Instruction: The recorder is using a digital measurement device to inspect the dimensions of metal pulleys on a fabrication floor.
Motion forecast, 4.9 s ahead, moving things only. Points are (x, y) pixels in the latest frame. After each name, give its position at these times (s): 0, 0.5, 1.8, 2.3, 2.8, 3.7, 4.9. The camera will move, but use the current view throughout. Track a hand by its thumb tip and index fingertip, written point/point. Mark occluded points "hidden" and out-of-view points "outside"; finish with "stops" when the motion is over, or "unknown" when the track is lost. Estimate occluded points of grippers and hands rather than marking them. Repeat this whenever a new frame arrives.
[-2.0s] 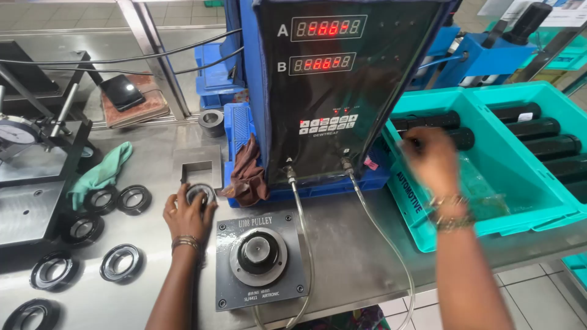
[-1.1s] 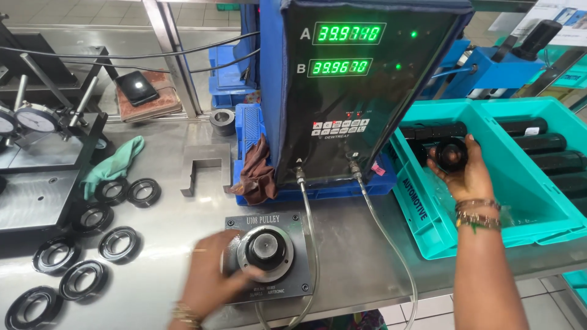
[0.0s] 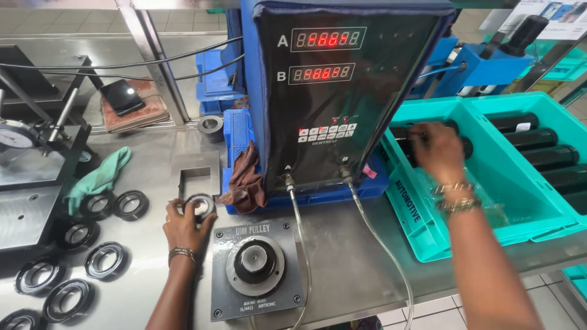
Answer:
black metal pulley: (199, 207) (181, 225) (138, 248) (138, 248) (85, 278) (69, 283) (69, 283)
black metal pulley: (254, 259) (254, 259) (204, 221) (198, 203) (123, 242) (99, 244) (99, 244)
black metal pulley: hidden (418, 162) (251, 252) (253, 258) (253, 258) (197, 214) (105, 283)
black metal pulley: hidden hidden hidden (285, 234) (332, 215) (247, 261) (242, 269)
left hand: (215, 216)/(198, 205) (198, 234)/(180, 235) (224, 230)/(206, 221) (211, 213)/(199, 211) (161, 244)/(134, 241) (214, 217)/(194, 216) (166, 269)/(147, 255)
right hand: (415, 136)/(415, 130) (425, 165)/(416, 153) (258, 280)/(230, 278) (275, 250)/(277, 229) (329, 211)/(337, 204) (237, 284)/(242, 267) (438, 174)/(457, 155)

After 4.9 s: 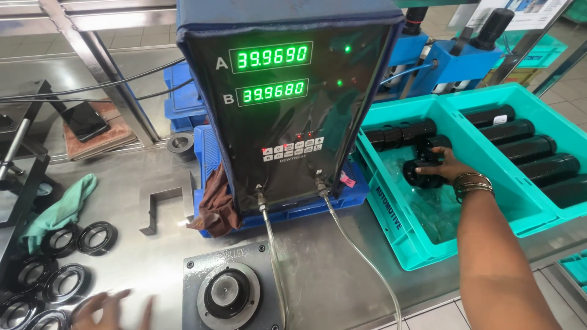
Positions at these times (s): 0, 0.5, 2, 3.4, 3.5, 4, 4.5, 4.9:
black metal pulley: (227, 291) (227, 292) (171, 225) (81, 302) (81, 302) (81, 302) (81, 302) (86, 292)
black metal pulley: (418, 172) (421, 176) outside outside outside (137, 266) (153, 225) (130, 282)
black metal pulley: hidden hidden hidden (305, 236) (298, 238) (227, 286) (232, 281) (232, 281)
black metal pulley: hidden hidden hidden hidden hidden hidden (417, 172) (432, 153)
left hand: (144, 302)/(121, 290) (254, 309)/(225, 265) (185, 238)/(176, 230) (250, 313)/(225, 267) (249, 312)/(225, 267) (178, 246)/(151, 245) (175, 233)/(171, 223) (165, 279)/(141, 280)
right hand: (418, 173)/(436, 151) (422, 180)/(449, 160) (219, 320)/(195, 312) (293, 240)/(302, 234) (286, 245)/(295, 238) (207, 327)/(210, 308) (411, 161)/(419, 151) (430, 137)/(426, 147)

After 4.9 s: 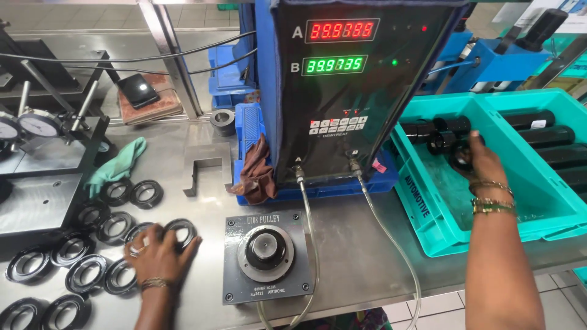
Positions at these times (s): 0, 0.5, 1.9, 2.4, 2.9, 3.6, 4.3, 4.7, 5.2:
black metal pulley: (139, 238) (93, 255) stops
black metal pulley: (180, 233) (133, 235) stops
black metal pulley: (265, 248) (264, 250) (201, 184) (173, 258) (94, 292) stops
black metal pulley: (463, 156) (394, 192) (259, 252) (259, 252) (261, 248) (196, 198) (200, 190) (196, 226) (130, 258)
black metal pulley: hidden hidden (457, 166) (457, 172) (441, 167) (257, 246) (255, 259) stops
left hand: (200, 242)/(178, 240) (282, 270)/(258, 227) (210, 195)/(206, 187) (194, 267)/(176, 263) (269, 273)/(242, 237) (221, 203)/(192, 196) (215, 204)/(208, 193) (206, 243)/(196, 240) (154, 260)/(133, 257)
right hand: (465, 137)/(460, 148) (410, 183)/(395, 178) (462, 158)/(482, 151) (456, 161)/(461, 173) (462, 153)/(453, 158) (240, 263)/(246, 238) (456, 133)/(460, 139) (434, 149)/(458, 145) (453, 147)/(455, 145)

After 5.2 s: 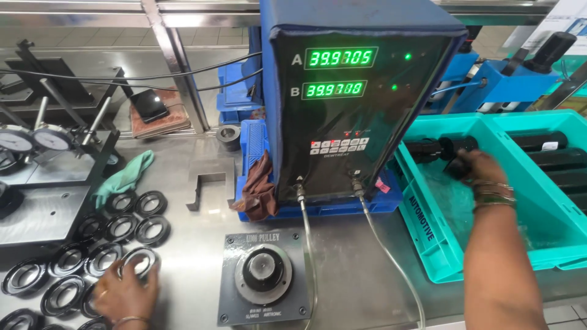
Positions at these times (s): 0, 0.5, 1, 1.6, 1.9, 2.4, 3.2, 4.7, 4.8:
black metal pulley: (262, 268) (267, 268) (203, 233) (213, 191) (188, 254) (124, 286) outside stops
black metal pulley: (459, 167) (363, 211) (260, 258) (266, 260) (266, 260) (266, 260) (267, 261) (268, 268) (267, 268)
black metal pulley: hidden hidden hidden (300, 256) (344, 232) (350, 231) (351, 227) (337, 239) (332, 240)
left hand: (162, 267)/(142, 264) (290, 281)/(268, 245) (222, 230)/(201, 228) (227, 201)/(220, 196) (212, 262)/(188, 254) (155, 279)/(124, 270) (289, 274)/(287, 253) (286, 286)/(273, 242) (285, 282)/(270, 243)
right hand: (460, 161)/(462, 160) (368, 218)/(375, 199) (265, 292)/(241, 279) (284, 273)/(284, 247) (330, 238)/(337, 222) (331, 240)/(340, 223) (341, 235)/(350, 220) (331, 241)/(337, 233) (324, 243)/(330, 235)

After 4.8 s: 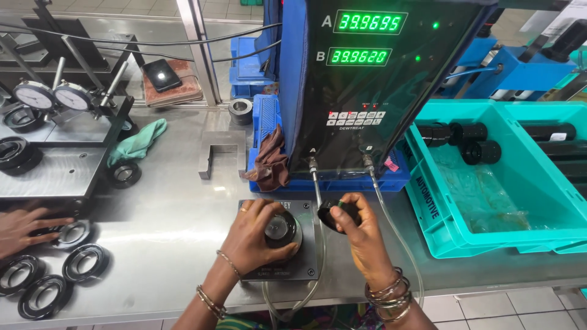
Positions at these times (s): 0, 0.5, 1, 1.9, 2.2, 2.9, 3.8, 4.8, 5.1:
black metal pulley: (279, 228) (223, 196) (224, 162) hidden hidden (24, 279) stops
black metal pulley: (338, 215) (267, 236) (264, 243) (268, 241) (266, 235) (258, 215) (219, 171) (50, 233) (50, 233)
black metal pulley: hidden hidden hidden (465, 150) (448, 158) (439, 177) (270, 229) (273, 233) (275, 235)
black metal pulley: hidden hidden hidden hidden hidden hidden hidden (345, 217) (327, 220)
black metal pulley: hidden hidden hidden hidden hidden hidden hidden (358, 207) (339, 212)
left hand: (294, 245)/(282, 207) (238, 202)/(224, 197) (232, 178)/(226, 170) (296, 262)/(278, 227) (279, 266)/(278, 225) (278, 231)/(254, 200) (230, 182)/(225, 174) (285, 260)/(280, 217) (292, 254)/(279, 215)
right hand: (335, 210)/(340, 204) (256, 254)/(260, 234) (476, 153)/(501, 142) (451, 169)/(475, 143) (445, 172)/(445, 149) (452, 172)/(460, 156) (264, 257)/(247, 238) (341, 216)/(350, 195) (329, 216)/(332, 199)

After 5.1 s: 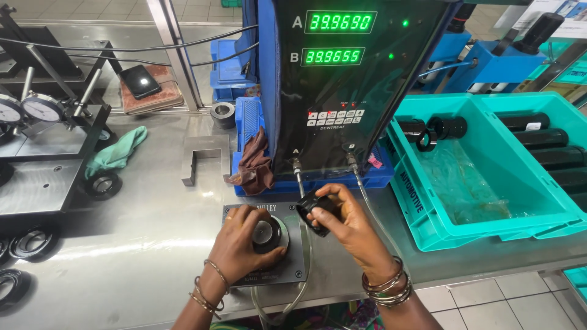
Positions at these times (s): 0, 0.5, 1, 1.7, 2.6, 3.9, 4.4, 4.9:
black metal pulley: (264, 233) (206, 200) (206, 169) (90, 232) stops
black metal pulley: (315, 215) (261, 229) (253, 229) (261, 235) (245, 212) (207, 167) (206, 167) (196, 215)
black metal pulley: (328, 207) hidden hidden (303, 202) (304, 211) (257, 237) stops
stack of black pulleys: (412, 130) (412, 130) (412, 130) (412, 130) (412, 130) (416, 133) (415, 139) (455, 131)
left hand: (282, 250)/(267, 213) (223, 205)/(204, 203) (218, 181)/(211, 175) (272, 249)/(244, 217) (270, 225)/(243, 192) (216, 182)/(211, 175) (216, 181)/(210, 173) (213, 219)/(198, 218)
right hand: (316, 210)/(318, 194) (257, 257)/(232, 244) (255, 255)/(231, 251) (294, 198)/(302, 188) (285, 214)/(296, 203) (422, 125)/(446, 124) (411, 133)/(419, 129) (463, 126)/(472, 111)

